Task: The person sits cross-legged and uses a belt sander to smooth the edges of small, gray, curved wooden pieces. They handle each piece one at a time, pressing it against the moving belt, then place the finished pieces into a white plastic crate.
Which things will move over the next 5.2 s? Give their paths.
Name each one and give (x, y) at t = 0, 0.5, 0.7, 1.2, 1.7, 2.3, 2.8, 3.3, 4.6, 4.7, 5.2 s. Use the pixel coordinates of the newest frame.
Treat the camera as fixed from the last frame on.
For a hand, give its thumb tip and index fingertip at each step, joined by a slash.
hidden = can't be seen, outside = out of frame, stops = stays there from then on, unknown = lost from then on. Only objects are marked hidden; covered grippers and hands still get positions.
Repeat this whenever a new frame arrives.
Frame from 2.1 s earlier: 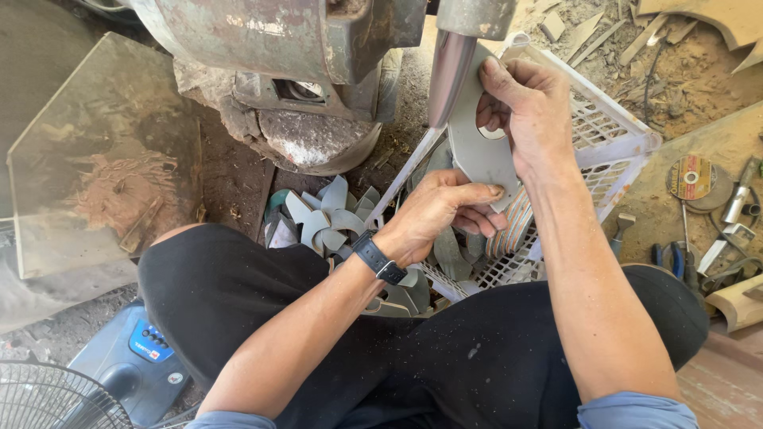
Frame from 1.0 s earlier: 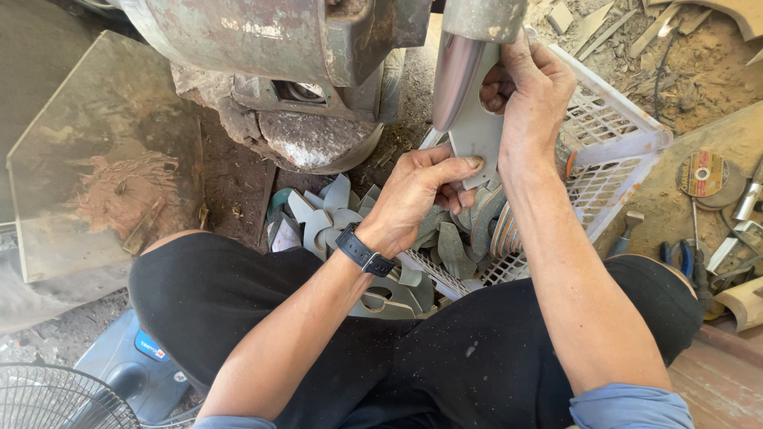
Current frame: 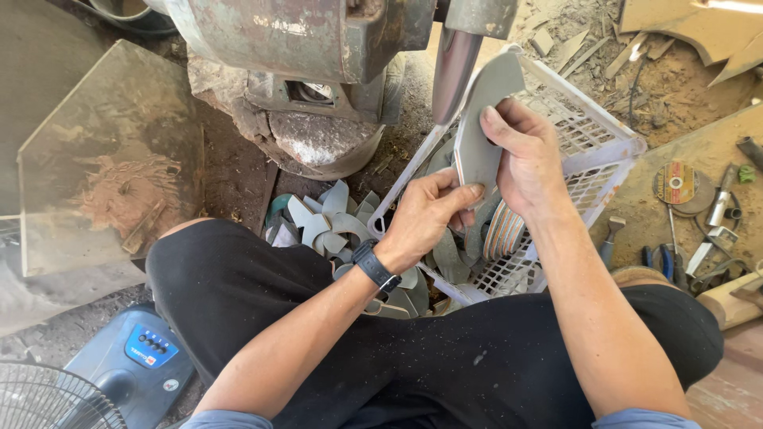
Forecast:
gray curved notched piece: (483, 125) (485, 115) (483, 118) (473, 125) (497, 189) (481, 169) (475, 156) (471, 141) (444, 183) (436, 185) (423, 210)
left hand: (477, 187)/(482, 195) (473, 159)/(479, 173) (474, 157)/(477, 173) (470, 175)/(474, 191) (460, 222)/(453, 224) (462, 204)/(466, 200) (460, 181)/(470, 172) (457, 162)/(464, 150) (433, 203)/(436, 184) (430, 206)/(427, 189) (426, 226)/(429, 204)
right hand: (490, 111)/(480, 111) (484, 83)/(479, 95) (486, 81)/(481, 89) (472, 104)/(466, 109) (484, 156)/(473, 164) (545, 116)/(503, 139) (497, 139)/(487, 113) (493, 123)/(489, 100) (516, 158)/(521, 158) (505, 183)/(525, 174) (508, 220)/(530, 201)

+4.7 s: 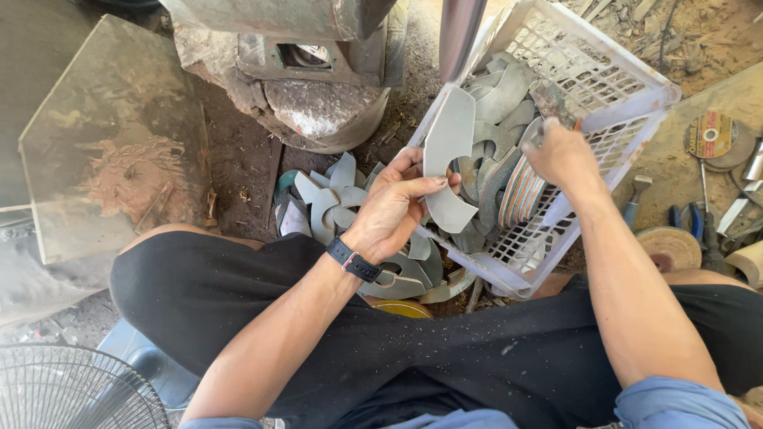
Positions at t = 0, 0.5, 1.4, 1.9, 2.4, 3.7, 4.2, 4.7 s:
gray curved notched piece: (447, 155) (433, 183) hidden hidden hidden hidden hidden hidden
gray curved notched piece: hidden (532, 182) (466, 145) (484, 131) (483, 109) (496, 85) (482, 117) (475, 153)
left hand: (440, 180)/(437, 160) (436, 202)/(440, 176) (472, 173)/(481, 174) (499, 155)/(514, 165) (498, 133)/(513, 143) (509, 98)/(518, 107) (498, 138)/(507, 147) (490, 195)/(480, 201)
right hand: (524, 145)/(547, 134) (526, 184)/(551, 162) (495, 128)/(494, 106) (496, 80)/(484, 79) (495, 52)/(483, 52) (508, 8)/(492, 8) (495, 59)/(483, 57) (491, 120)/(471, 118)

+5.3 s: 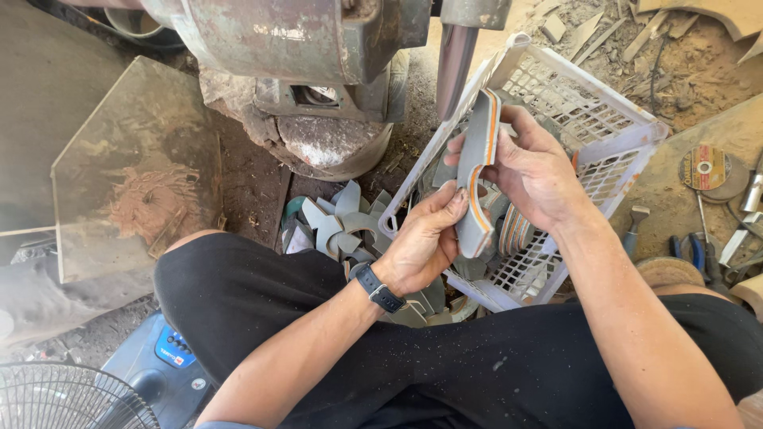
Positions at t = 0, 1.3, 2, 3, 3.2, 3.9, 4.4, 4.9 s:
gray curved notched piece: (476, 170) (481, 127) (476, 164) (509, 150) (511, 145) (510, 146) (484, 130) (483, 109)
left hand: (459, 190)/(476, 188) (462, 156)/(478, 155) (471, 211)/(483, 202) (539, 188)/(552, 181) (542, 185)/(553, 176) (517, 190)/(529, 184) (475, 179)/(482, 174) (450, 175)/(444, 164)
right hand: (503, 136)/(484, 119) (483, 77)/(475, 65) (478, 128)/(466, 122) (474, 118)/(462, 112) (477, 113)/(465, 107) (485, 90)/(472, 88) (486, 72)/(477, 86) (508, 87)/(493, 71)

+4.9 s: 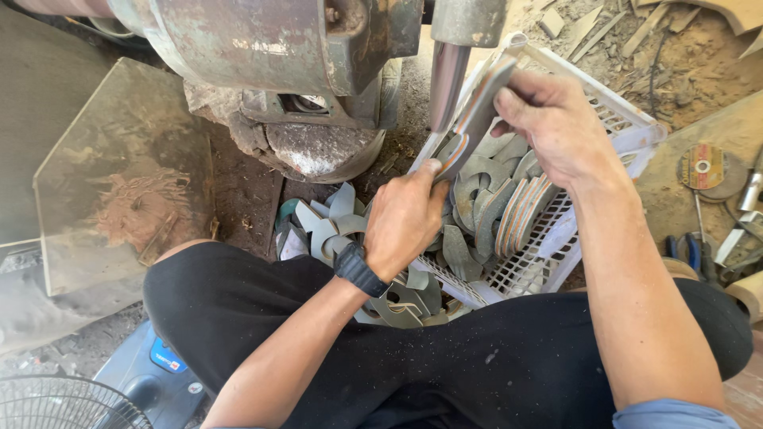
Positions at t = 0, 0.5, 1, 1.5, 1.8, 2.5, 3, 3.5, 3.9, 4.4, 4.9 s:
gray curved notched piece: (475, 119) (479, 197) (503, 175) (497, 155) (500, 147) (490, 167) (495, 155) (483, 150) (497, 139) stops
left hand: (442, 184)/(437, 173) (459, 175)/(481, 202) (499, 206)/(509, 212) (502, 183)/(515, 194) (504, 172)/(514, 183) (493, 196)/(502, 209) (490, 222)/(456, 172) (533, 176)/(542, 172) (566, 156)/(578, 152) (569, 151)/(571, 137) (565, 159)/(575, 151)
right hand: (500, 98)/(484, 82) (493, 204)/(471, 173) (484, 134)/(467, 127) (464, 110)/(453, 114) (466, 95)/(459, 104) (458, 126)/(447, 131) (498, 123)/(490, 120) (476, 120)/(471, 112) (478, 109)/(481, 112) (471, 106)/(473, 103) (469, 101)/(464, 92)

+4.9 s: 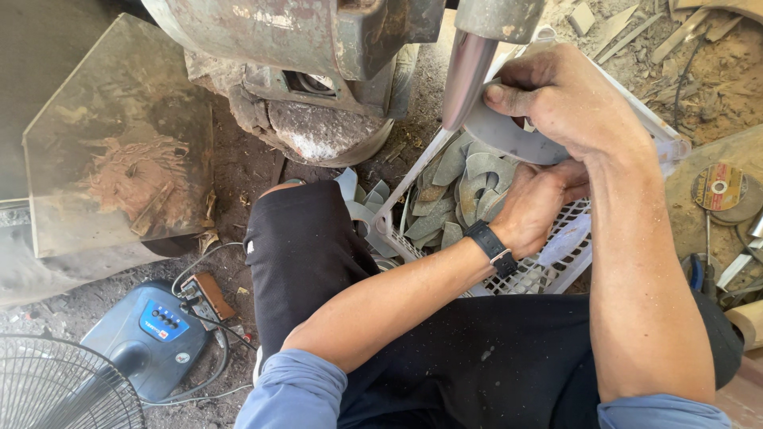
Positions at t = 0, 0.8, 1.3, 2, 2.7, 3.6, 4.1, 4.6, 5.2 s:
gray curved notched piece: (510, 136) (497, 162) (499, 157) (494, 143) (497, 149) (496, 129) (498, 114) (493, 126) (495, 161)
left hand: (585, 164)/(596, 156) (533, 202)/(541, 205) (524, 200)/(531, 217) (516, 182)/(516, 202) (516, 189)/(519, 209) (503, 167)/(509, 184) (501, 152)/(507, 168) (498, 162)/(504, 177) (522, 204)/(528, 213)
right hand: (492, 94)/(487, 83) (492, 96)/(491, 110) (511, 87)/(503, 107) (518, 69)/(508, 98) (515, 77)/(508, 104) (534, 52)/(521, 79) (552, 36)/(530, 70) (541, 49)/(522, 80) (500, 90)/(497, 117)

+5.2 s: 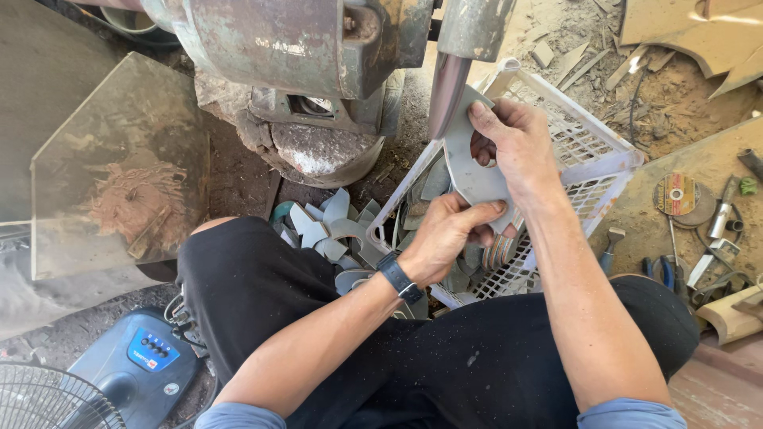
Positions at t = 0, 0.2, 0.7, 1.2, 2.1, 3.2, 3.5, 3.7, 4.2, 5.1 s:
gray curved notched piece: (471, 167) (482, 170) (503, 208) (493, 231) (479, 162) (466, 146) (465, 147) (464, 152) (426, 257) hidden
gray curved notched piece: hidden hidden hidden hidden hidden hidden hidden hidden (518, 224) (475, 173)
left hand: (498, 205)/(504, 213) (521, 203)/(530, 209) (489, 253)/(490, 255) (452, 241)/(455, 224) (465, 186)/(472, 182) (450, 168)/(460, 164) (447, 168)/(457, 163) (447, 172)/(456, 168) (412, 257)/(421, 254) (473, 235)/(449, 192)
right hand: (471, 104)/(470, 128) (472, 122)/(467, 128) (467, 168)/(469, 187) (450, 215)/(456, 234) (498, 141)/(499, 114) (479, 131)/(486, 93) (475, 131)/(484, 95) (475, 138)/(480, 101) (520, 195)/(542, 185) (463, 199)/(494, 161)

